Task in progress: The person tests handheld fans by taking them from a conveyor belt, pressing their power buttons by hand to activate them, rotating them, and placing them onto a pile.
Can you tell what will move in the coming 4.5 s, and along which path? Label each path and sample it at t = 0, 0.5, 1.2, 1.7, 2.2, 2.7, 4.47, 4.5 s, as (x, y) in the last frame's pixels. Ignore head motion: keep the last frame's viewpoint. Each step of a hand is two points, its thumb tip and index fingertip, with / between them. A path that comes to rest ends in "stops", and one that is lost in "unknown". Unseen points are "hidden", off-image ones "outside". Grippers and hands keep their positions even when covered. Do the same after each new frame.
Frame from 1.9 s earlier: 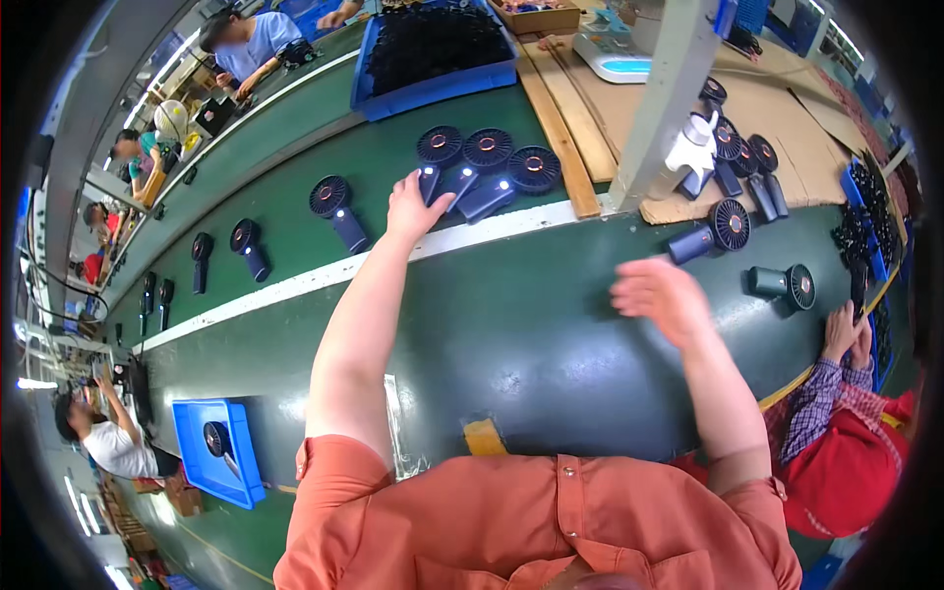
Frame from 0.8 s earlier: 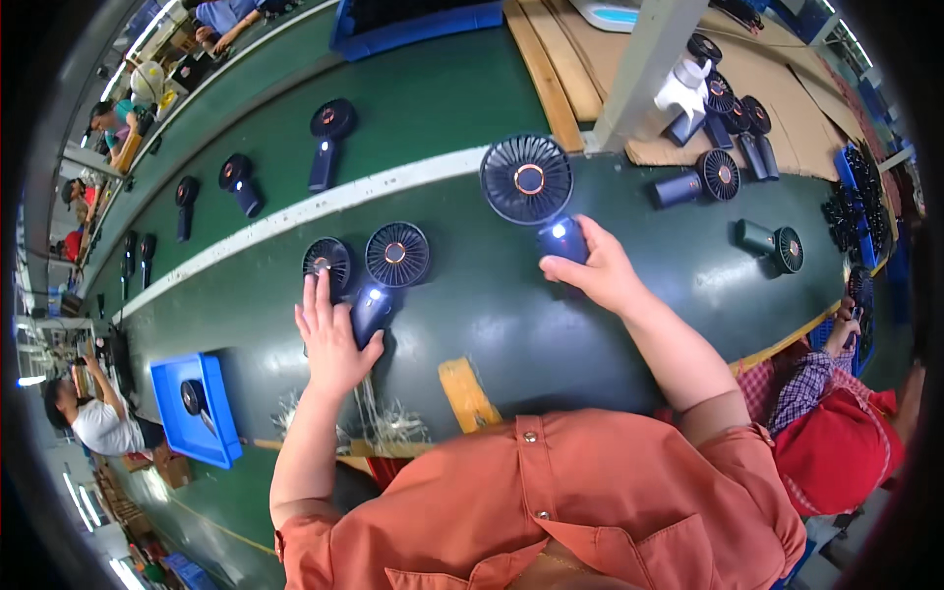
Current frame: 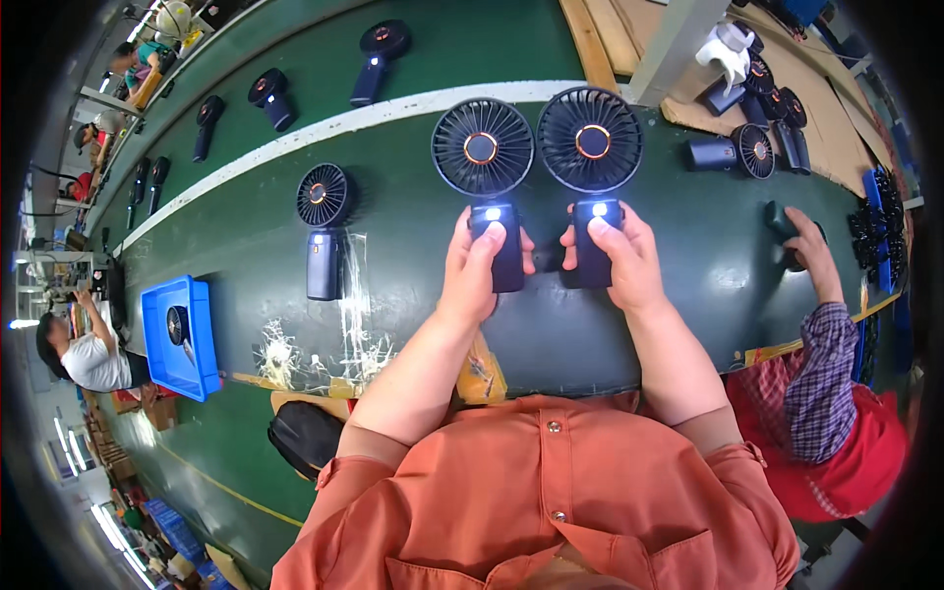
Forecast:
navy handheld fan: (488, 189) (493, 197) (494, 201) (492, 202) (497, 204) (493, 202) (548, 216) (550, 216)
navy handheld fan: (593, 180) (601, 188) (597, 191) (594, 191) (593, 190) (589, 184) (602, 215) (602, 215)
left hand: (497, 225)/(505, 213) (502, 236)/(506, 222) (500, 242)/(507, 225) (498, 239)/(506, 227) (501, 242)/(510, 230) (499, 236)/(507, 226) (550, 276)/(561, 242) (551, 275)/(561, 241)
right hand: (593, 223)/(579, 213) (595, 232)/(580, 216) (596, 231)/(579, 217) (590, 228)/(577, 214) (593, 224)/(580, 216) (592, 218)/(576, 214) (618, 237)/(570, 233) (617, 236)/(571, 232)

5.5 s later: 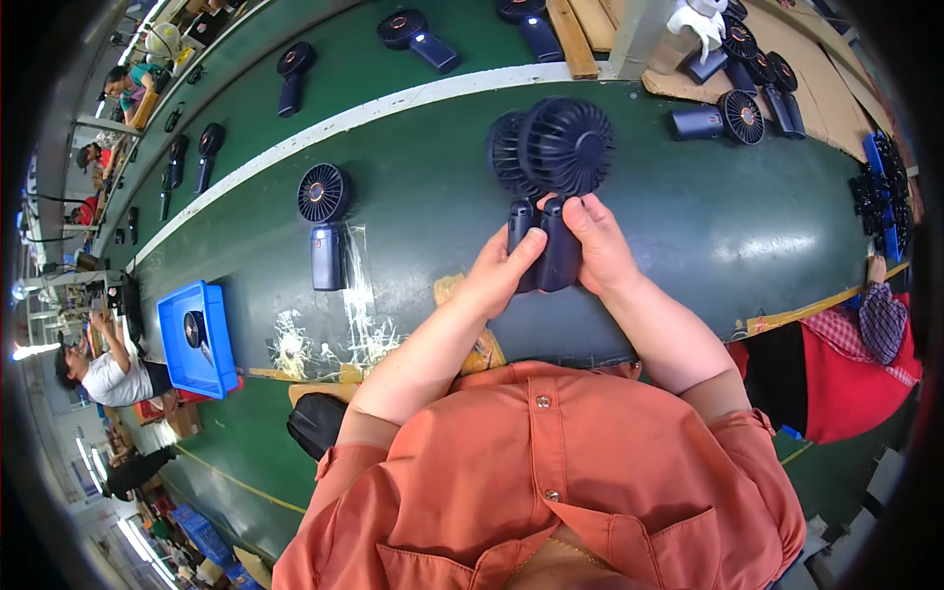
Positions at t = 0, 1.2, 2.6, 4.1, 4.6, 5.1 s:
navy handheld fan: (416, 38) (416, 38) hidden (552, 151) (549, 163) (545, 158)
navy handheld fan: (292, 75) (292, 75) (444, 156) (481, 186) (449, 190) (450, 182)
left hand: (538, 229)/(545, 221) (322, 121)/(322, 130) (491, 233)/(432, 193) (512, 225)/(521, 225) (482, 217)/(480, 206) (471, 220)/(475, 205)
right hand: (571, 200)/(549, 202) (658, 31)/(655, 17) (463, 124)/(435, 155) (544, 185)/(542, 171) (541, 173)/(538, 172) (551, 187)/(537, 179)

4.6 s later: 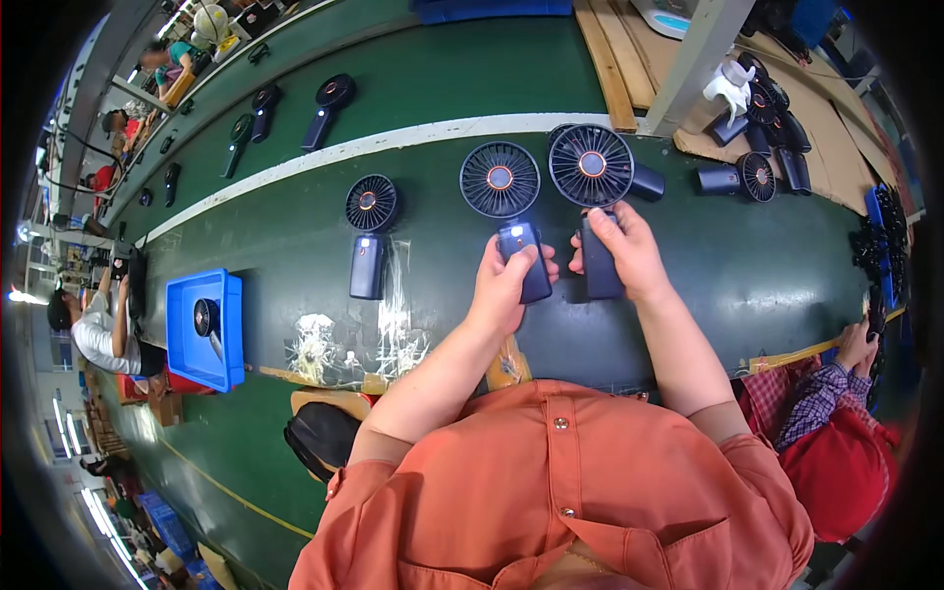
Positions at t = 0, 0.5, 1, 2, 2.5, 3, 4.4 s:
navy handheld fan: (596, 204) (585, 189) (584, 183) (590, 184) (618, 205) (609, 236) (542, 245)
navy handheld fan: (509, 215) (510, 208) (503, 204) (504, 206) (532, 224) (553, 241) (370, 208)
left hand: (531, 245)/(528, 235) (520, 247)/(523, 234) (513, 245)/(515, 234) (508, 242)/(518, 231) (501, 249)/(544, 262) (506, 235)/(572, 272) (380, 258)/(357, 239)
right hand: (593, 212)/(586, 211) (595, 225)/(581, 217) (593, 231)/(581, 222) (615, 217)/(583, 212) (642, 246)/(580, 229) (620, 279)/(571, 268) (564, 263)/(554, 234)

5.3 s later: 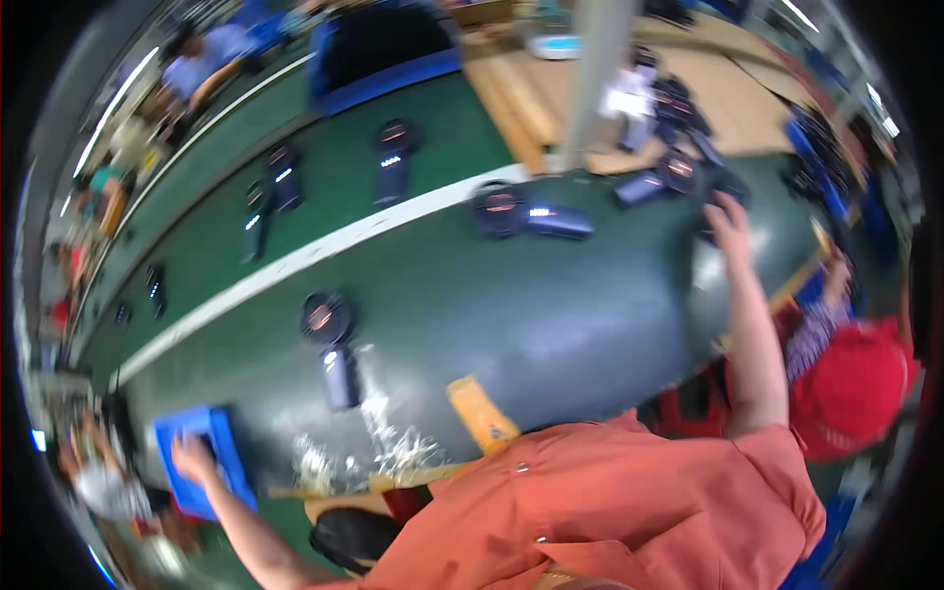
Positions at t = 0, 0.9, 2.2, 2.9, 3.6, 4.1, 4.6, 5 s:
navy handheld fan: (723, 202) (724, 173) hidden hidden hidden hidden hidden hidden
navy handheld fan: (392, 158) (406, 128) (495, 360) (495, 360) (495, 360) (495, 360) (495, 360) (529, 332)
navy handheld fan: (285, 176) (315, 155) (443, 304) stops
dark green handheld fan: (255, 217) (284, 179) (559, 271) (573, 283) (540, 277) (548, 284) (548, 285) (637, 247)
left hand: (189, 431)/(182, 432) (332, 177)/(297, 192) (540, 370)/(547, 354) (555, 375)/(567, 365) (496, 327)/(520, 304) (511, 339)/(519, 313) (540, 354)/(522, 314) (544, 383)/(544, 339)
right hand: (713, 211)/(718, 198) (427, 167)/(425, 160) (555, 259)/(532, 285) (585, 279)/(540, 300) (539, 335)/(521, 282) (556, 331)/(516, 281) (559, 326)/(519, 283) (612, 276)/(599, 240)

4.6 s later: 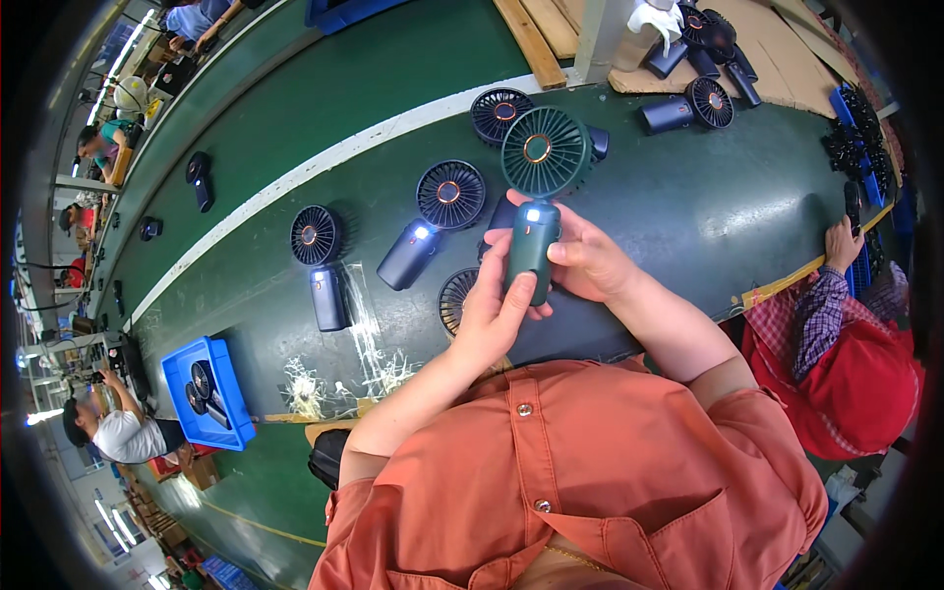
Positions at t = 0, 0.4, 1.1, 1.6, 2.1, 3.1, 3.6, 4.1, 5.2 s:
navy handheld fan: (516, 119) (516, 119) (516, 119) (516, 119) (516, 119) (537, 127) (562, 115) (528, 158) (534, 170)
navy handheld fan: (472, 280) (506, 251) (517, 271) (491, 294) (452, 316) (475, 283) (400, 262) (364, 203) (424, 184)
navy handheld fan: (434, 220) (434, 220) (434, 220) (434, 220) (434, 220) (441, 210) (354, 242) (320, 244) (320, 244)
dark green handheld fan: (540, 198) (660, 165) (719, 182) (693, 176) (723, 179) (808, 182) (808, 182) (808, 182) hidden
left hand: (533, 278)/(518, 232) (539, 312)/(540, 262) (502, 329)/(507, 271) (543, 342)/(549, 303) (467, 369)/(468, 361) (455, 309)/(429, 281) (401, 306)/(370, 280) (415, 233)/(409, 216) (453, 226)/(454, 215)
right hand: (555, 247)/(515, 197) (622, 198)/(611, 157) (682, 211)/(665, 188) (660, 209)/(644, 186) (682, 207)/(666, 182) (621, 138)/(615, 115) (557, 166)/(564, 152) (517, 203)/(520, 178) (528, 195)/(518, 188)

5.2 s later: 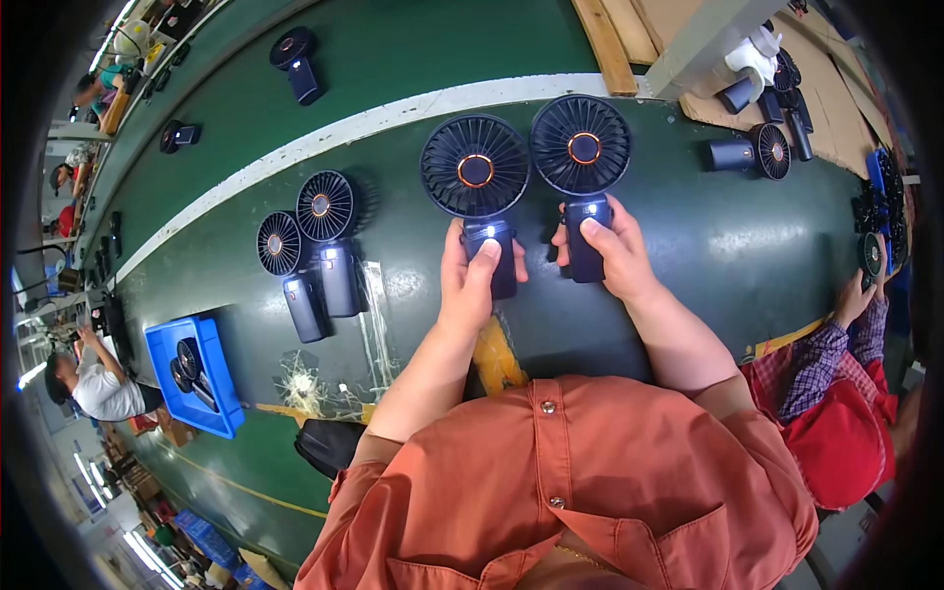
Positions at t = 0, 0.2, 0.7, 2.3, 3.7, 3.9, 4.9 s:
navy handheld fan: (584, 183) (583, 183) (581, 184) (607, 230) (838, 150) (814, 99) hidden
navy handheld fan: (481, 202) (481, 198) (477, 201) (562, 209) (813, 149) (790, 96) hidden
navy handheld fan: (298, 62) (298, 62) (298, 62) (298, 62) (298, 62) (298, 62) (401, 56)
navy handheld fan: (179, 136) (179, 136) (179, 136) (179, 136) (179, 136) (179, 136) (243, 75)
left hand: (494, 241)/(494, 225) (492, 236)/(492, 225) (489, 237)/(492, 227) (525, 258)/(561, 249) (371, 285)/(391, 292) (370, 292)/(382, 293) (284, 76)/(268, 79)
right hand: (584, 221)/(570, 207) (581, 220)/(569, 205) (577, 220)/(564, 205) (627, 250)/(577, 235) (827, 134)/(816, 133) (822, 105)/(815, 102) (540, 123)/(515, 102)

